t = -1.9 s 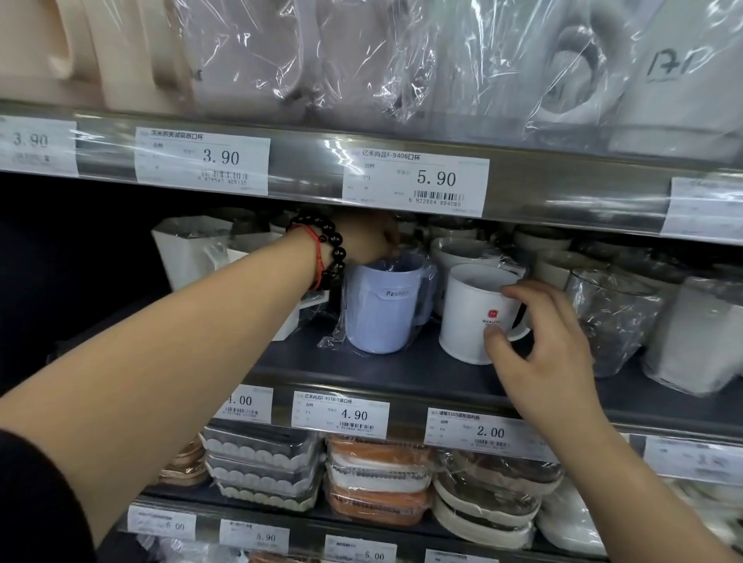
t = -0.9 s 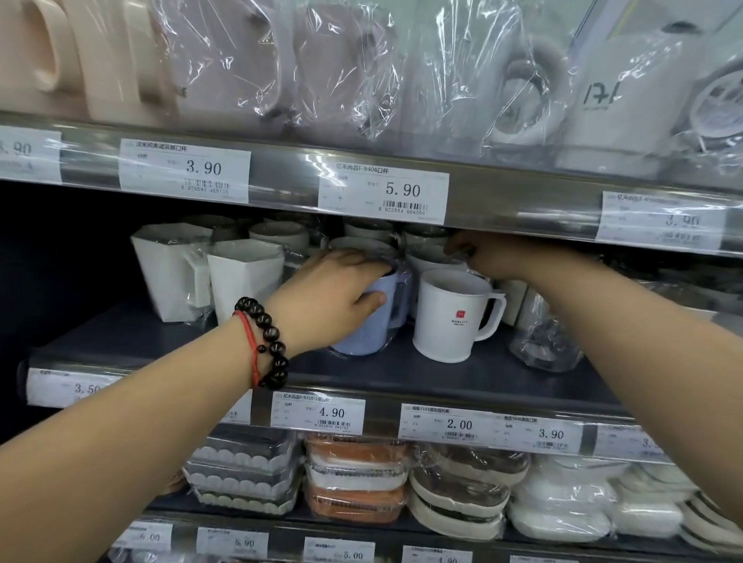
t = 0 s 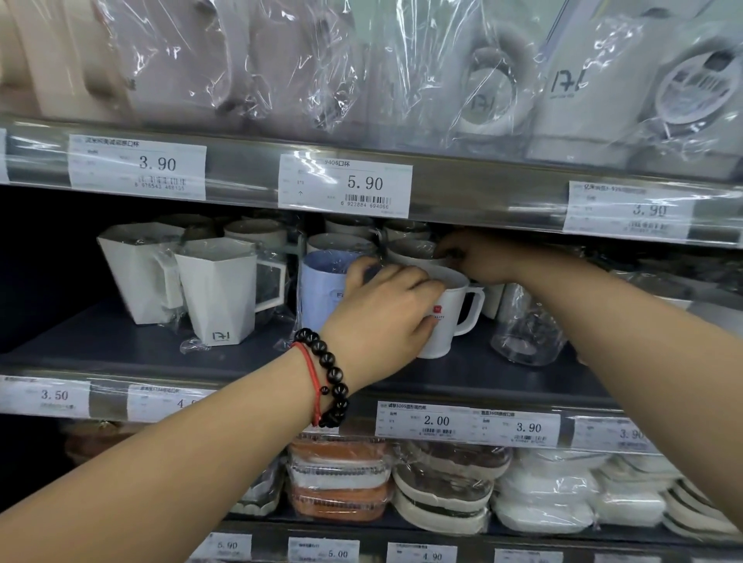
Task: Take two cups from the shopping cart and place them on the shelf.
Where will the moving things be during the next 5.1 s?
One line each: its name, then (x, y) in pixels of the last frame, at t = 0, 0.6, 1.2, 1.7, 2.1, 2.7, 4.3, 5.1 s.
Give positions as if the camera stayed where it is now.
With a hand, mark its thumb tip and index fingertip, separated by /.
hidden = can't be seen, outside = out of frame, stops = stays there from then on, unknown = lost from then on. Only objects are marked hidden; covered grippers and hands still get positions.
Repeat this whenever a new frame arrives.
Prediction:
white mug with red logo: (442, 312) (426, 313) (422, 316) (442, 301) stops
blue cup in plastic wrap: (326, 290) (349, 305) (341, 302) (302, 300) (217, 298) stops
white faceted mug: (218, 291) (218, 291) (218, 291) (213, 293) (195, 290) (201, 291) stops
second white faceted mug: (142, 272) (142, 272) (142, 272) (142, 272) (140, 269) (157, 272) (138, 280) (138, 280)
left hand: (428, 316)/(429, 299) (384, 275)/(380, 249) (354, 291)/(353, 236) (218, 281)/(224, 253) (140, 247)/(149, 212) (158, 278)/(97, 212) (143, 219)/(147, 223) unknown
right hand: (443, 264)/(434, 258) (420, 266)/(413, 257) (403, 306)/(399, 268) (333, 318)/(327, 273) (251, 266)/(242, 232) (181, 286)/(227, 249) (169, 290)/(197, 252) (181, 291)/(198, 241)

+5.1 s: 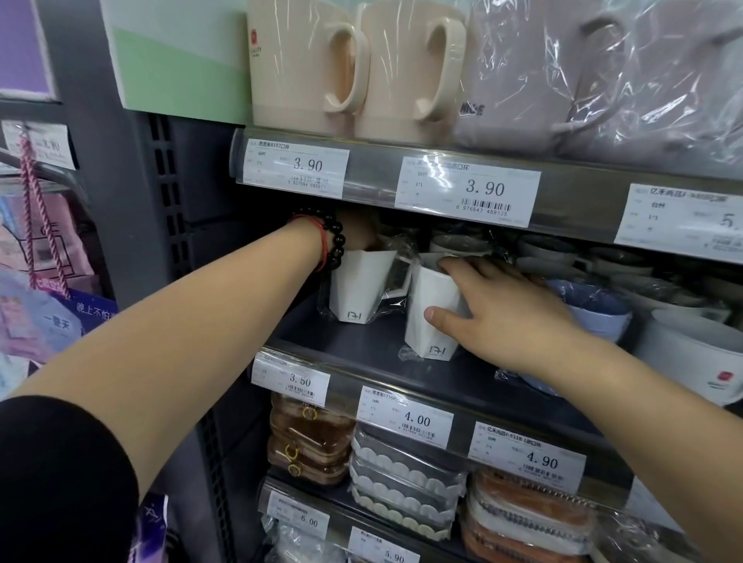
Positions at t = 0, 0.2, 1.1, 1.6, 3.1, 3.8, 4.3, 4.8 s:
blue cup in plastic wrap: (583, 325) (583, 325) (583, 325) (583, 325) (600, 343) (605, 341) (588, 339) (582, 340)
white faceted mug: (435, 308) (436, 308) (433, 309) (431, 302) (461, 304) (454, 303) stops
second white faceted mug: (361, 284) (361, 284) (363, 274) (359, 273) (365, 274) (369, 271) (367, 274) (354, 263)
right hand: (426, 306)/(435, 257) (426, 307)/(436, 257) (433, 300)/(439, 260) (433, 299)/(440, 255) (566, 382)/(576, 342) (570, 386)/(584, 329) (570, 391)/(565, 333) (573, 396)/(570, 337)

